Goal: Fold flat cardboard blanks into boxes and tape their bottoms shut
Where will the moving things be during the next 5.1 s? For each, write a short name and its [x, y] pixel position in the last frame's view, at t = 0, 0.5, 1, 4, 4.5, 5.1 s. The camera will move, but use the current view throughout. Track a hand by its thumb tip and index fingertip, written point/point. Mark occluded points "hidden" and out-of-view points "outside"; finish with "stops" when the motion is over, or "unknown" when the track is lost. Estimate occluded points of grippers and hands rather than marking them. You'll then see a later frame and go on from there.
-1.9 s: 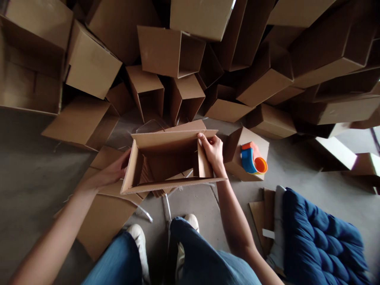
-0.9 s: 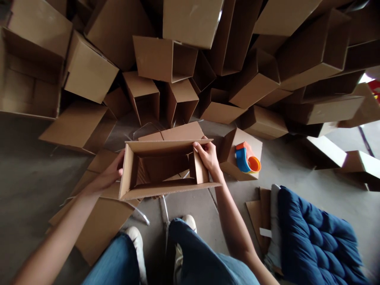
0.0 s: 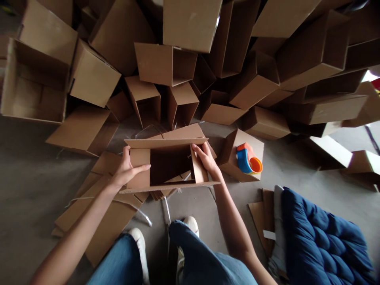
right hand: [193, 144]/[192, 142] [192, 154]/[190, 148] [189, 158]/[192, 151] unknown

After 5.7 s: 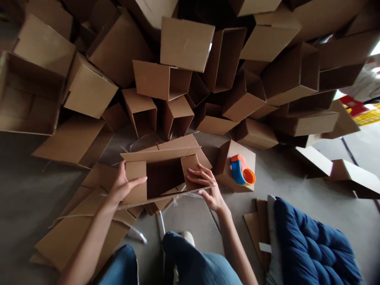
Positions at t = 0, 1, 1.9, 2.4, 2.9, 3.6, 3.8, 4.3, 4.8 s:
left hand: [147, 176]/[131, 161] [149, 180]/[132, 163] [141, 180]/[130, 161] [142, 182]/[134, 164] [141, 181]/[134, 161] [140, 183]/[135, 161] [140, 182]/[134, 161] [138, 176]/[134, 161] [141, 176]/[136, 161]
right hand: [196, 194]/[186, 176] [192, 176]/[193, 165] [169, 185]/[188, 141] [163, 198]/[170, 154] [164, 194]/[168, 164] [166, 195]/[166, 172] [166, 195]/[166, 172] [166, 196]/[167, 173] [166, 202]/[168, 172]

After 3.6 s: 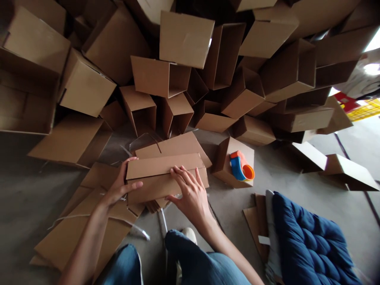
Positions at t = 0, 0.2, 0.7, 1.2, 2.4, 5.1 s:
blue and orange tape dispenser: [241, 167] [241, 167] [241, 167] [241, 167] [241, 167] [156, 171]
left hand: [142, 181]/[136, 159] [142, 180]/[135, 159] [140, 174]/[135, 159] [142, 174]/[137, 159] [142, 175]/[137, 158] [138, 169]/[131, 155]
right hand: [168, 193]/[168, 169] [168, 192]/[168, 170] [168, 193]/[169, 170] [168, 199]/[170, 170] [167, 201]/[168, 170] [162, 152]/[179, 162]

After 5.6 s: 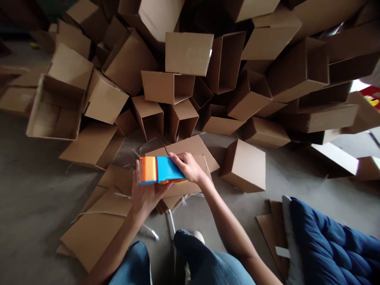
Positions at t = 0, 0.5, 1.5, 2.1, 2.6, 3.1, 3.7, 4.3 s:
blue and orange tape dispenser: [162, 169] [161, 168] [146, 178] [148, 178] [149, 172] [149, 169] [158, 166] [155, 165]
right hand: [166, 152]/[184, 163] [167, 152]/[183, 163] [158, 157]/[176, 170] [157, 166]/[174, 172] [158, 191]/[153, 161] [158, 190]/[152, 158] [165, 188]/[158, 155] [166, 178]/[161, 162]

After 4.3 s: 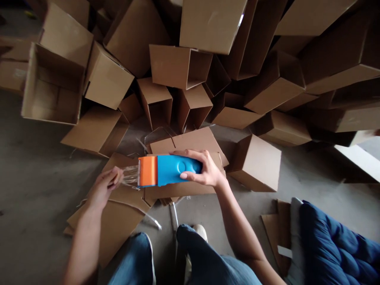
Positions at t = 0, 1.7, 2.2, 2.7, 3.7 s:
left hand: [119, 168]/[112, 185] [138, 175]/[132, 176] [139, 176]/[133, 177] [143, 175]/[147, 172] [147, 174]/[150, 172]
right hand: [177, 179]/[169, 158] [178, 156]/[170, 153] stops

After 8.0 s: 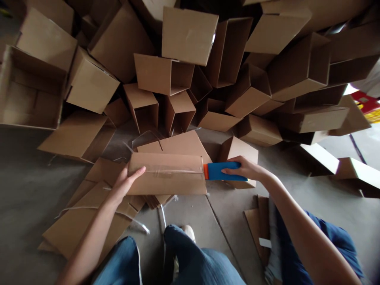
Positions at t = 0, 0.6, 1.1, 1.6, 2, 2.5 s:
blue and orange tape dispenser: [226, 171] [223, 174] [232, 174] [240, 174] [241, 174] [247, 175]

